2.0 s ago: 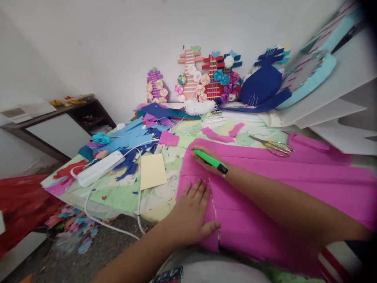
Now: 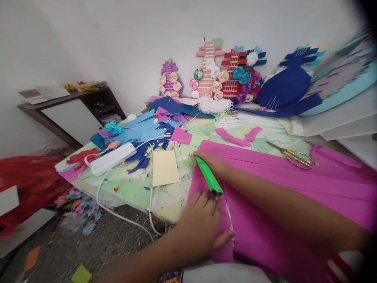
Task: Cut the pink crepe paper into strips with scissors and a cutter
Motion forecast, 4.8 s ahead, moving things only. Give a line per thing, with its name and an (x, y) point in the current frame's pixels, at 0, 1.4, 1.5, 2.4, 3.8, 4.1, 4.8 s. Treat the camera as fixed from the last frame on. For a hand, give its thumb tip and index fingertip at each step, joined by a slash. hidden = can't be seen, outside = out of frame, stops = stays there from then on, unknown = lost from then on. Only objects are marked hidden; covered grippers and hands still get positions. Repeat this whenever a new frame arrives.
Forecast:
green utility cutter: (209, 175) (203, 175) (203, 175) hidden (314, 189) stops
gold-handled scissors: (291, 156) (291, 156) (291, 156) (291, 156) (308, 137) (280, 150) (219, 178)
large pink crepe paper sheet: (283, 204) (283, 204) (283, 204) (283, 204) (288, 206) (290, 222) (285, 215)
cut pink crepe paper piece: hidden hidden hidden hidden (208, 166) (208, 154) (206, 151)
left hand: (234, 234)/(221, 198) (239, 254)/(223, 202) (239, 254)/(223, 202) (235, 248)/(223, 201) (199, 149)/(198, 152) (203, 134)/(200, 135) (197, 136)/(195, 135)

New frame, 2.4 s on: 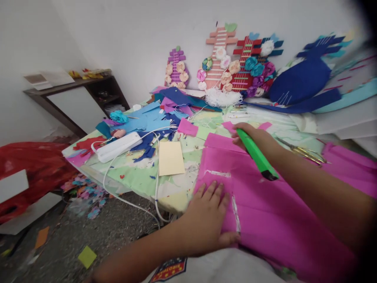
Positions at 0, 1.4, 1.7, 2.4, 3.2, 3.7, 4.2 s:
gold-handled scissors: (303, 152) (329, 134) (296, 146) (227, 171) (229, 169) (223, 173) hidden
large pink crepe paper sheet: (283, 204) (296, 203) (297, 220) (295, 214) (280, 209) (274, 206) (352, 234)
cut pink crepe paper piece: hidden (218, 158) (216, 147) (213, 145) (208, 142) (203, 145) (203, 111)
left hand: (244, 241)/(231, 194) (209, 140)/(208, 144) (212, 127)/(209, 127) (205, 129)/(203, 128) (201, 128)/(200, 128) (196, 128)/(195, 128) (194, 108)/(204, 108)

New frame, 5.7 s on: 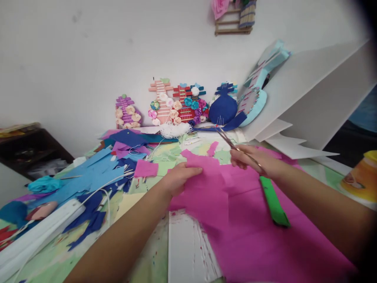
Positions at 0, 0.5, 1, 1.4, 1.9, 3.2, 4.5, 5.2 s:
gold-handled scissors: (237, 150) (228, 174) (230, 173) (231, 173) (232, 180) (273, 164) (217, 142) (221, 169)
cut pink crepe paper piece: (204, 191) (195, 172) (192, 168) (182, 160) (197, 186) (210, 183) (192, 181) (199, 191)
left hand: (206, 171)/(206, 171) (193, 157)/(192, 158) (187, 152)/(186, 150) (174, 148)/(175, 145) (184, 166)/(188, 167) (207, 189)/(195, 158) (157, 150)/(183, 159) (191, 185)/(182, 170)
right hand: (229, 155)/(234, 165) (221, 184)/(233, 178) (220, 180)/(231, 179) (224, 183)/(227, 183) (217, 193)/(223, 190) (239, 182)/(246, 173) (204, 164)/(212, 163) (213, 182)/(217, 178)

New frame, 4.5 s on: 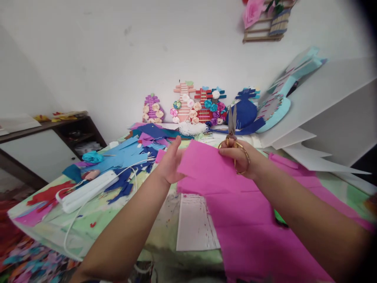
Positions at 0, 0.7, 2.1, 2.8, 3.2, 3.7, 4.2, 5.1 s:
gold-handled scissors: (232, 138) (232, 164) (243, 184) (242, 184) (239, 178) (243, 175) (238, 178) (228, 169)
cut pink crepe paper piece: (206, 167) (210, 179) (208, 182) (215, 175) (210, 178) (207, 180) stops
left hand: (182, 139)/(201, 150) (204, 172)/(197, 161) (198, 178)/(210, 177) (215, 171)/(223, 175) (213, 165)/(216, 170) (213, 159)/(216, 163) (212, 160)/(215, 166) (212, 160)/(213, 166)
right hand: (218, 154)/(225, 155) (223, 173)/(227, 172) (239, 200)/(246, 185) (238, 198)/(246, 187) (234, 191)/(249, 188) (236, 186)/(252, 184) (231, 188)/(249, 188) (220, 178)/(236, 177)

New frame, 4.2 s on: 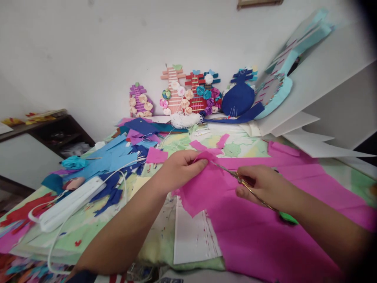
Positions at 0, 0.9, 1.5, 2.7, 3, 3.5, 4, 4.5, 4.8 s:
gold-handled scissors: (239, 178) (226, 167) (156, 163) (162, 156) (150, 158) (178, 165) (182, 169) (188, 164) (193, 160)
cut pink crepe paper piece: (199, 186) (201, 182) (143, 195) (145, 203) (136, 201) (155, 184) (156, 193) (157, 171) (165, 175)
left hand: (207, 161)/(210, 166) (207, 160)/(209, 165) (137, 181)/(144, 178) (148, 183)/(149, 190) (134, 182)/(138, 189) (153, 167)/(158, 170) (156, 174)/(160, 177) (162, 176)/(169, 170) (178, 204)/(185, 198)
right hand: (231, 191)/(251, 188) (218, 179)/(236, 175) (152, 165)/(162, 177) (153, 174)/(160, 167) (140, 164)/(151, 165) (174, 176)/(187, 171) (178, 183)/(195, 173) unknown

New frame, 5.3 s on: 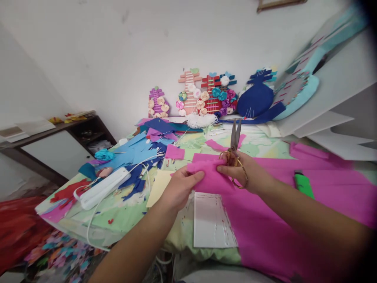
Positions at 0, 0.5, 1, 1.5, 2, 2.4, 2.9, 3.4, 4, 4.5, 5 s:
gold-handled scissors: (233, 152) (252, 160) (263, 168) (264, 156) (260, 157) (260, 151) (264, 153) (264, 155) (255, 153) (253, 149) (254, 147)
cut pink crepe paper piece: (211, 176) (222, 184) (227, 190) (229, 172) (227, 168) (231, 163) (234, 163) (235, 163) (231, 163) (232, 165) (230, 167)
left hand: (205, 168)/(206, 165) (218, 177)/(216, 175) (215, 175)/(215, 177) (219, 159)/(216, 167) (215, 153)/(218, 158) (224, 154)/(225, 158) (223, 152)/(230, 155) (219, 155)/(228, 157) (220, 151)/(232, 151) (231, 157)/(233, 158) (223, 161)/(227, 160)
right hand: (216, 167)/(224, 163) (235, 175)/(238, 169) (246, 181)/(249, 180) (246, 170)/(251, 166) (243, 165)/(247, 161) (244, 156)/(249, 155) (249, 155)/(253, 155) (252, 155)/(256, 155) (243, 155)/(247, 155) (242, 156)/(247, 155) (239, 153)/(246, 155)

